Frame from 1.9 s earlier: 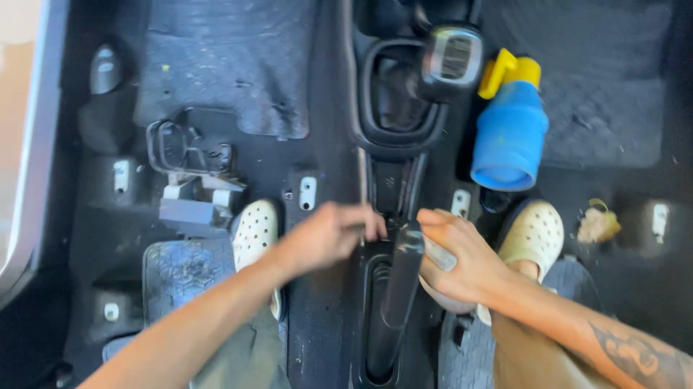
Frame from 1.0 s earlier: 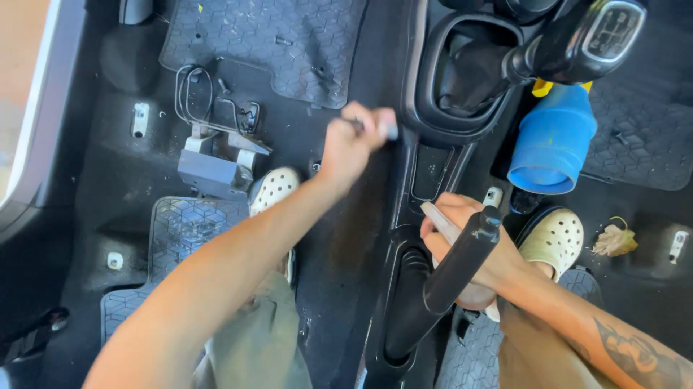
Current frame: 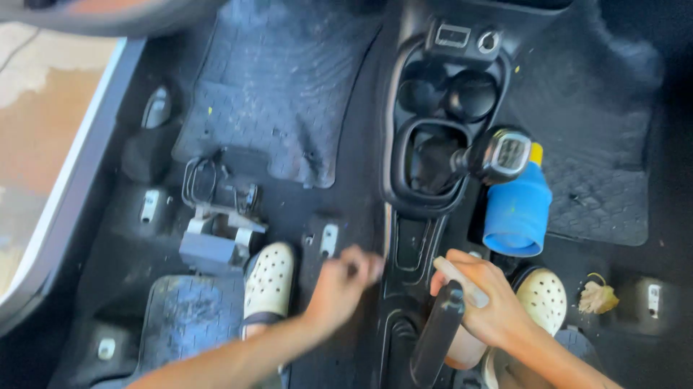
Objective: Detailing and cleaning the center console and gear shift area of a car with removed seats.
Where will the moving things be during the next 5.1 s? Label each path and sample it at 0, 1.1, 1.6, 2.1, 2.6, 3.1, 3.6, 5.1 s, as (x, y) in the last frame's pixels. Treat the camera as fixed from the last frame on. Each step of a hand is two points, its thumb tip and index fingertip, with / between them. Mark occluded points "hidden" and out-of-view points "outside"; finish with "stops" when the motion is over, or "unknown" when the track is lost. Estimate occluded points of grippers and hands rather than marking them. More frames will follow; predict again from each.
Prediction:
translucent spray bottle with orange liquid: (466, 330) outside outside outside outside outside outside outside
small black detailing brush: (363, 269) (605, 38) (578, 148) (564, 132) (575, 137) (591, 127) (592, 89) (618, 83)
left hand: (372, 277)/(363, 284) (648, 72)/(666, 45) (575, 164)/(599, 157) (576, 162)/(593, 163) (578, 183)/(605, 181) (581, 159)/(595, 151) (595, 133)/(615, 119) (638, 95)/(633, 83)
right hand: (443, 289)/(442, 290) (619, 262)/(597, 255) (634, 247)/(600, 250) (654, 268)/(611, 260) (650, 286)/(614, 266) (686, 296)/(637, 277) outside/(650, 278) (643, 275)/(611, 262)

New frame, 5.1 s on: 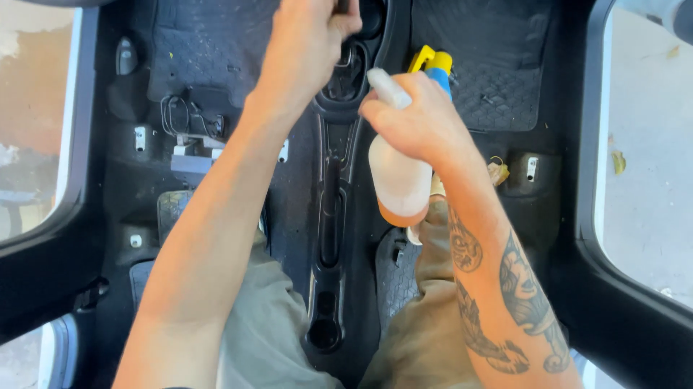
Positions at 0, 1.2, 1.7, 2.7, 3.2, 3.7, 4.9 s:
translucent spray bottle with orange liquid: (398, 169) (388, 163) (396, 156) (398, 161) (403, 153) (405, 162) (396, 163)
small black detailing brush: (342, 11) (346, 30) (342, 19) (356, 32) (345, 33) (334, 34) (326, 42)
left hand: (355, 16)/(347, 10) (358, 31)/(350, 24) (355, 36)/(353, 34) (352, 42)/(357, 37) (339, 31)/(343, 34) (347, 34)/(344, 35) (324, 29)/(328, 35)
right hand: (371, 108)/(374, 110) (363, 91)/(372, 94) (377, 85)/(381, 84) (370, 91)/(374, 90) (374, 90)/(377, 86) (375, 96)/(375, 97) (370, 88)/(378, 92)

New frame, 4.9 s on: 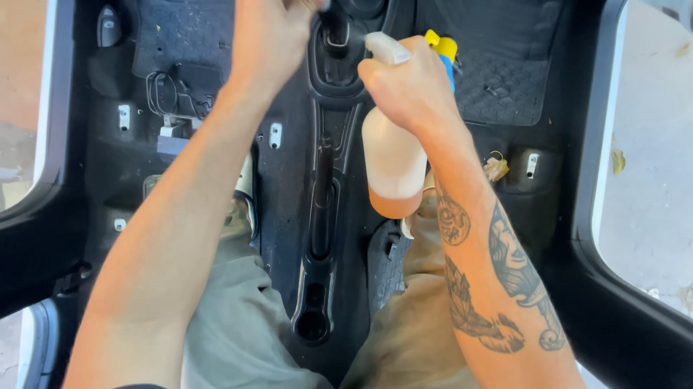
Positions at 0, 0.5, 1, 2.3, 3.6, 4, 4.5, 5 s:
translucent spray bottle with orange liquid: (394, 151) (398, 151) (394, 146) (390, 148) (395, 147) (411, 144) (507, 170) (508, 187)
small black detailing brush: (323, 11) (338, 27) (323, 6) (335, 14) (284, 45) (302, 98) hidden hidden
left hand: outside/(325, 3) (338, 1)/outside (344, 25)/(345, 20) (332, 15)/(338, 11) (289, 56)/(279, 47) (305, 113)/(309, 103) (454, 141)/(455, 131) (443, 164)/(443, 141)
right hand: (369, 66)/(379, 72) (373, 75)/(379, 78) (372, 69)/(380, 74) (359, 65)/(364, 64) (366, 71)/(371, 76) (390, 71)/(392, 69) (502, 113)/(502, 109) (493, 149)/(496, 141)

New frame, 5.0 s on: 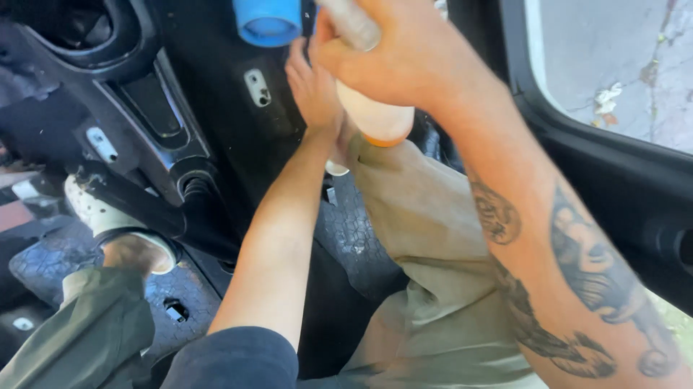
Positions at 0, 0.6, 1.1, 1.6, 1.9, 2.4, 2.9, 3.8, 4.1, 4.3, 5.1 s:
translucent spray bottle with orange liquid: (376, 106) (365, 77) (309, 106) (188, 202) (85, 169) (132, 135) (132, 102) (126, 122) (136, 122) (141, 125) (137, 120)
blue scrub brush with black bristles: (299, 27) (299, 27) (114, 73) hidden outside outside outside outside outside outside hidden
left hand: (331, 67)/(313, 36) (323, 51)/(297, 23) (342, 52)/(342, 47) outside outside outside outside outside outside outside outside
right hand: (325, 56)/(325, 38) (332, 54)/(334, 42) (260, 79)/(270, 72) (32, 121)/(91, 103) outside (46, 95)/(6, 92) (48, 82)/(2, 51) (3, 96)/outside (15, 83)/outside (21, 84)/outside (19, 81)/outside

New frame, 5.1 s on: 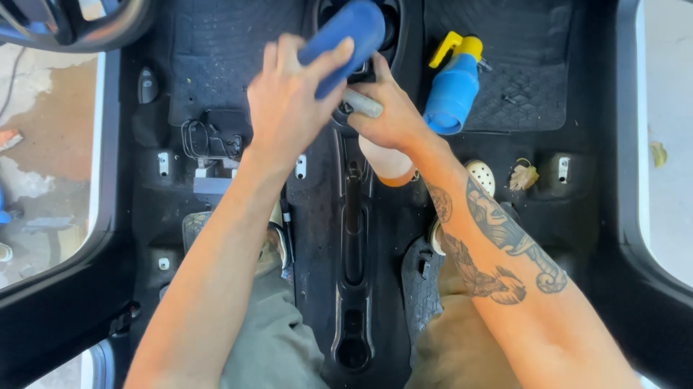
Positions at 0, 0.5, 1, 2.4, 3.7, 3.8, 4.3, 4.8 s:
translucent spray bottle with orange liquid: (388, 155) (391, 155) (392, 155) (387, 154) (400, 157) (408, 167) (401, 158) (404, 164)
blue scrub brush with black bristles: (342, 45) (336, 86) (351, 58) (337, 53) (283, 67) (266, 60) (274, 61) (278, 67)
left hand: (341, 82)/(349, 44) (331, 119)/(346, 86) (344, 98)/(359, 61) (336, 81)/(342, 50) (296, 102)/(290, 63) (289, 90)/(275, 49) (298, 79)/(283, 42) (299, 85)/(286, 49)
right hand: (356, 118)/(347, 94) (358, 119)/(346, 88) (358, 118)/(345, 91) (357, 120)/(343, 93) (374, 123)/(358, 105) (381, 127)/(371, 117) (384, 96)/(389, 107) (386, 98)/(393, 113)

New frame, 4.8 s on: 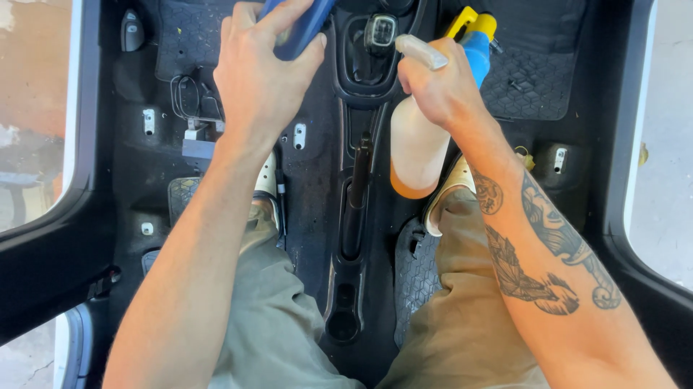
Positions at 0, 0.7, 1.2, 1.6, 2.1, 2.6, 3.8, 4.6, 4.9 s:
translucent spray bottle with orange liquid: (418, 140) (397, 113) (381, 106) (370, 108) (373, 102) (378, 105) (370, 95) (371, 97) (376, 104)
blue scrub brush with black bristles: (299, 19) (367, 27) (372, 29) (360, 16) (376, 14) (376, 43) (350, 5) (366, 14) (389, 28)
left hand: (320, 43)/outside (376, 59)/(379, 9) (372, 63)/(384, 23) (375, 40)/outside (376, 50)/(390, 3) (365, 81)/(391, 41) (362, 41)/outside (367, 52)/(376, 11) (370, 65)/(395, 25)
right hand: (407, 67)/(412, 85) (390, 64)/(390, 58) (374, 67)/(374, 49) (367, 65)/(380, 53) (369, 58)/(371, 46) (374, 50)/(374, 35) (365, 62)/(376, 47) (366, 58)/(375, 40) (368, 48)/(366, 28)

